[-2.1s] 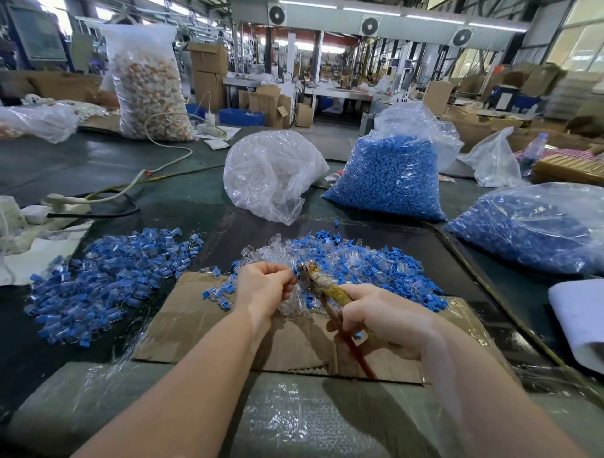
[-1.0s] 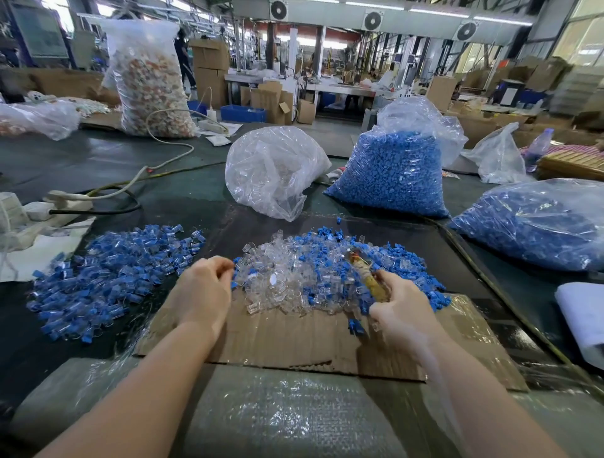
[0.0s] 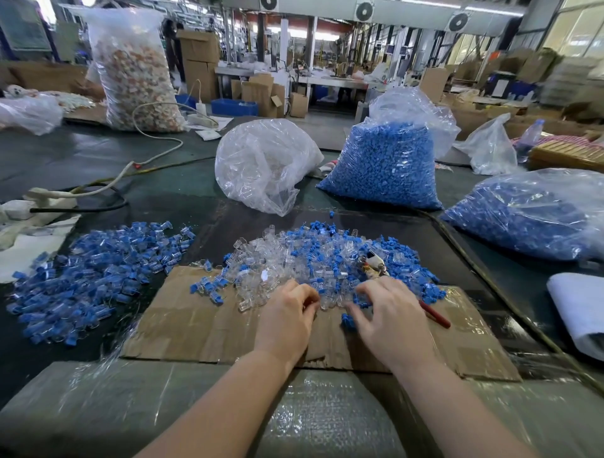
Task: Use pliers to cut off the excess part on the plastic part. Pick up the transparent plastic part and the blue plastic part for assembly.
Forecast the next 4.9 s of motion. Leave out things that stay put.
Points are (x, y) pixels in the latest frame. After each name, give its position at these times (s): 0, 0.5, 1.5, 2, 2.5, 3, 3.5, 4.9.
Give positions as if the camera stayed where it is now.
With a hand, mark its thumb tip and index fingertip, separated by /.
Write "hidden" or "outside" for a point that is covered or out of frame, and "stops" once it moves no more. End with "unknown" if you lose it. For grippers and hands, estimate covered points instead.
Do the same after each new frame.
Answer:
pliers with yellow and red handles: (379, 273) (379, 273) (379, 273) (379, 273) (379, 273) (379, 273) (379, 273) (338, 289)
small transparent plastic part: hidden hidden (314, 299) (317, 302) (314, 302) (316, 302) (315, 301) (306, 271)
small blue plastic part: hidden hidden (328, 300) (326, 299) (321, 304) (322, 302) (320, 303) (308, 272)
left hand: (318, 297)/(320, 293) (331, 299)/(328, 278) (318, 297)/(315, 280) (319, 310)/(321, 297) (316, 304)/(323, 297) (315, 304)/(322, 301) (314, 300)/(320, 298) (302, 273)/(301, 271)
right hand: (344, 302)/(354, 294) (343, 296)/(336, 297) (338, 311)/(334, 304) (330, 304)/(332, 307) (323, 309)/(330, 317) (323, 307)/(329, 315) (316, 311)/(317, 299) (344, 311)/(347, 316)

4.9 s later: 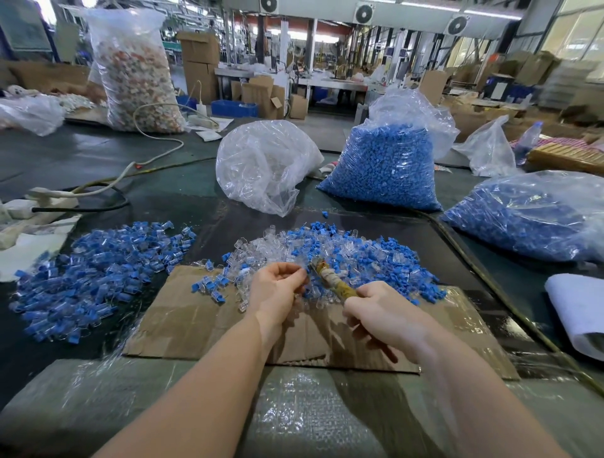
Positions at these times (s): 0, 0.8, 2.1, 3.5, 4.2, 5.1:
pliers with yellow and red handles: (340, 287) (332, 291) (381, 287) (391, 292) stops
left hand: (302, 273)/(302, 271) (296, 270)/(296, 268) (300, 288)/(302, 279) (317, 297)/(323, 273) (319, 302)/(322, 296) (314, 300)/(317, 298)
right hand: (345, 310)/(347, 315) (346, 320)/(334, 312) (367, 292)/(394, 268) (331, 303)/(330, 304) (330, 303)/(332, 307) (327, 304)/(330, 311)

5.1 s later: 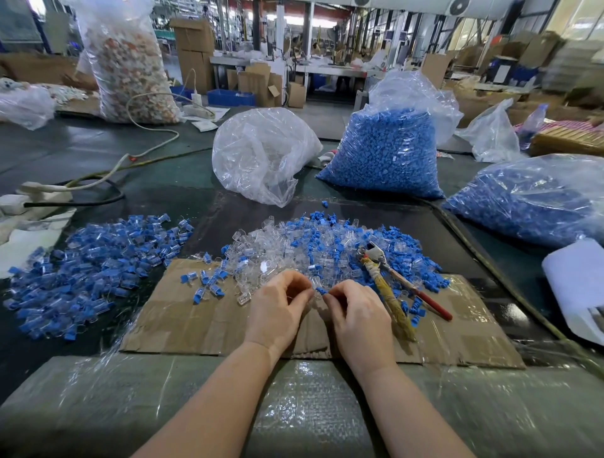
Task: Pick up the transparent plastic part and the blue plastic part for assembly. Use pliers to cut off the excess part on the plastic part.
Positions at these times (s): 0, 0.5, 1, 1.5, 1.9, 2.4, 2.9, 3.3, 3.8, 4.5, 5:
pliers with yellow and red handles: (392, 281) (392, 281) (392, 281) (392, 281) (392, 281) (392, 281) (392, 281) (386, 280) (359, 266) (326, 276) (324, 275)
small transparent plastic part: (314, 289) (314, 292) (316, 290) (317, 292) (316, 292) (316, 294) (317, 292) (316, 291) (306, 268) (295, 258) (293, 255)
small blue plastic part: (323, 291) (320, 293) (322, 292) (321, 291) (320, 295) (320, 295) (319, 295) (319, 293) (312, 267) (297, 259) (294, 256)
left hand: (313, 290)/(315, 288) (314, 288)/(318, 292) (317, 292)/(323, 285) (316, 292)/(324, 288) (313, 293)/(323, 288) (316, 294)/(323, 289) (317, 294)/(321, 289) (315, 291)/(318, 288) (307, 272)/(309, 268) (288, 259)/(290, 256) (286, 255)/(288, 253)
right hand: (326, 294)/(329, 300) (322, 297)/(330, 306) (323, 297)/(331, 307) (319, 295)/(326, 302) (318, 300)/(315, 286) (313, 300)/(315, 288) (325, 292)/(332, 271) (380, 297)/(405, 280) (362, 285)/(372, 290) (337, 311)/(332, 298) (334, 306)/(332, 297)

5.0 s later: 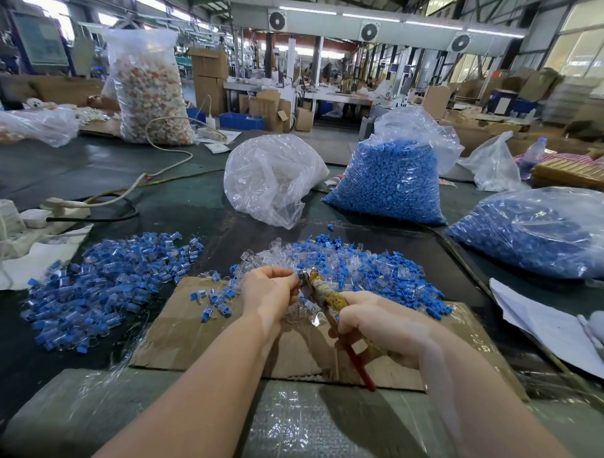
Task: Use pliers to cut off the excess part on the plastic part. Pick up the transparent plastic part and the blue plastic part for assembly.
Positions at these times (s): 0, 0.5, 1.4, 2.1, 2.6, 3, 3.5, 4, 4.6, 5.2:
pliers with yellow and red handles: (330, 299) (333, 303) (381, 297) (392, 305) stops
left hand: (292, 277)/(295, 275) (294, 278)/(297, 274) (311, 304)/(315, 293) (319, 309)/(321, 303) (320, 310)/(320, 302) (314, 309)/(323, 303) (317, 312)/(327, 307) (319, 318)/(327, 312) stops
right hand: (339, 330)/(337, 320) (335, 327)/(334, 327) (372, 301)/(397, 279) (340, 311)/(332, 306) (341, 319)/(333, 311) (336, 318)/(337, 320) (326, 323)/(333, 331) (322, 324)/(332, 332) (320, 327)/(320, 312) (343, 308)/(349, 293)

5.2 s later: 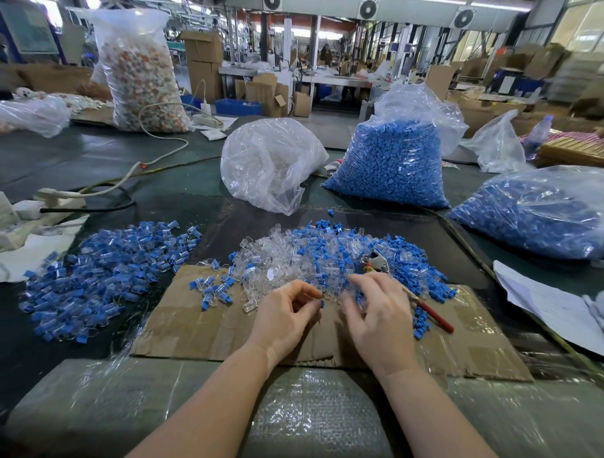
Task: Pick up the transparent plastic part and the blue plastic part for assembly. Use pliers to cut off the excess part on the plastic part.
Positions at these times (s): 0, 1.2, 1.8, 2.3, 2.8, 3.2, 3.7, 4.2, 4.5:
pliers with yellow and red handles: (398, 288) (334, 290) (331, 286) (331, 287) (329, 282) (375, 281) (378, 279) (391, 286) (391, 286)
small transparent plastic part: (320, 301) (301, 267) (303, 267) (300, 269) (290, 265) hidden hidden hidden hidden
small blue plastic part: (322, 304) (303, 269) (305, 269) (302, 271) (292, 265) hidden hidden hidden hidden
left hand: (321, 302)/(324, 298) (295, 271)/(297, 267) (296, 268)/(299, 264) (294, 272)/(297, 266) (285, 265)/(289, 260) (215, 268)/(216, 263) (315, 288)/(315, 279) (320, 290)/(314, 261) (320, 293)/(319, 275)
right hand: (345, 293)/(350, 277) (346, 326)/(344, 316) (349, 322)/(342, 312) (348, 321)/(342, 312) (335, 319)/(325, 295) (361, 293)/(384, 267) (365, 283)/(386, 261) (349, 278)/(344, 260) (345, 276)/(337, 265)

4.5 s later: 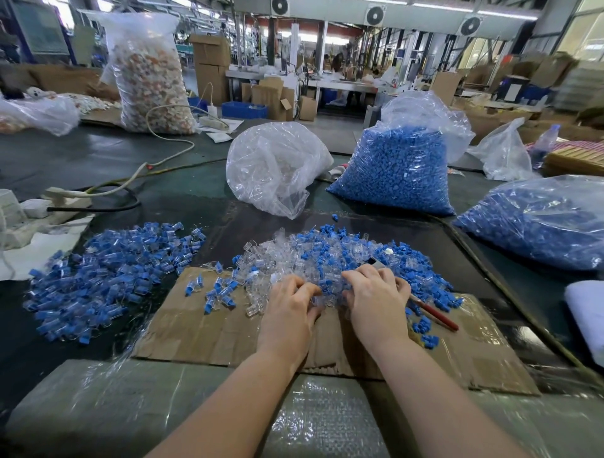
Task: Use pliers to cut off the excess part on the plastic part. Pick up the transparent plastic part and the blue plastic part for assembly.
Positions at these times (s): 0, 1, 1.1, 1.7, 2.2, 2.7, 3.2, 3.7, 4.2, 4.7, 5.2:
left hand: (324, 299)/(323, 281) (324, 300)/(322, 289) (321, 299)/(323, 294) (318, 300)/(323, 296) (242, 260)/(244, 253) (225, 268)/(222, 258) (342, 315)/(337, 303) (333, 302)/(336, 285) (332, 302)/(329, 300) (331, 303)/(330, 279) (325, 304)/(330, 292)
right hand: (349, 282)/(341, 271) (326, 293)/(325, 292) (326, 299)/(324, 299) (324, 305)/(326, 308) (341, 299)/(338, 296) (345, 290)/(342, 290) (356, 288)/(349, 286) (346, 268)/(331, 243) (340, 261)/(330, 258) (335, 290)/(329, 290) (330, 296)/(329, 295)

